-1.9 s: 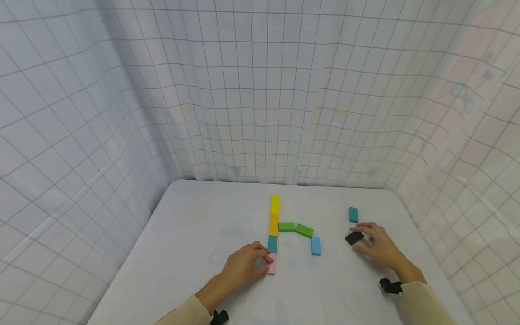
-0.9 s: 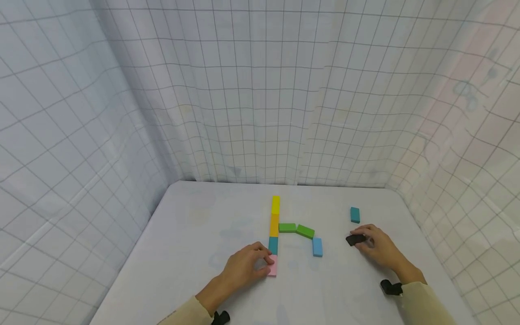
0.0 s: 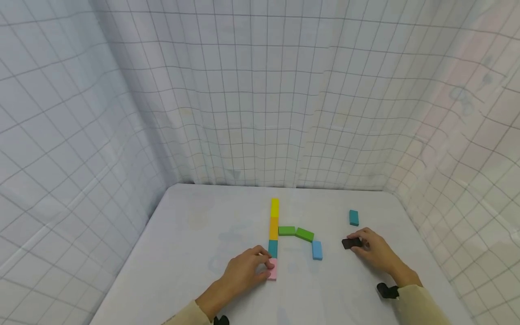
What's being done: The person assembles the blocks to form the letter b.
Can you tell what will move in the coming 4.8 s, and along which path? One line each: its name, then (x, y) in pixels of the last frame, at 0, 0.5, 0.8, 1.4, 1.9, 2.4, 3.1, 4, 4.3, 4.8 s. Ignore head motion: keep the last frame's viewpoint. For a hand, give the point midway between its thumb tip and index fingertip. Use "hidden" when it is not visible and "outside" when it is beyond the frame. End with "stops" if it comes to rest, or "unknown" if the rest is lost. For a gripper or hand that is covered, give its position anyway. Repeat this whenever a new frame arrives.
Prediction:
black block: (352, 243) (346, 243) (341, 243) (330, 244) (320, 248) (309, 255) (297, 263) (289, 271) stops
right hand: (341, 244) (334, 244) (330, 245) (319, 246) (308, 250) (299, 256) (286, 264) (278, 273) stops

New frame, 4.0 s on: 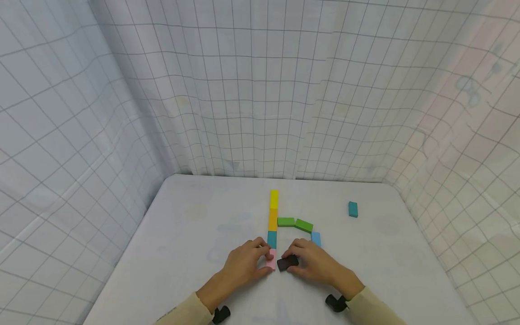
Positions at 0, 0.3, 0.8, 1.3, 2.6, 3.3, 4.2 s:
right hand: (277, 264) (275, 265) (274, 265) (274, 265) (298, 249) (321, 232) (337, 216)

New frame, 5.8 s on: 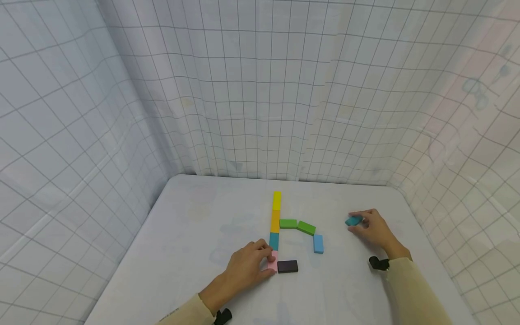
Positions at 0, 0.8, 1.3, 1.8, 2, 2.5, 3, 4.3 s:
teal block: (354, 220) (348, 228) (348, 230) (344, 232) (343, 233) (339, 235) (331, 243) (314, 260)
right hand: (340, 222) (338, 229) (336, 231) (333, 233) (332, 234) (328, 237) (320, 245) (302, 263)

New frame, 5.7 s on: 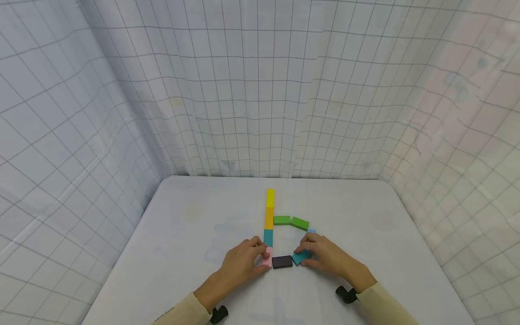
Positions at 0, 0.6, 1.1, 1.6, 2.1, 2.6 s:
right hand: (289, 259) (289, 259) (302, 241) stops

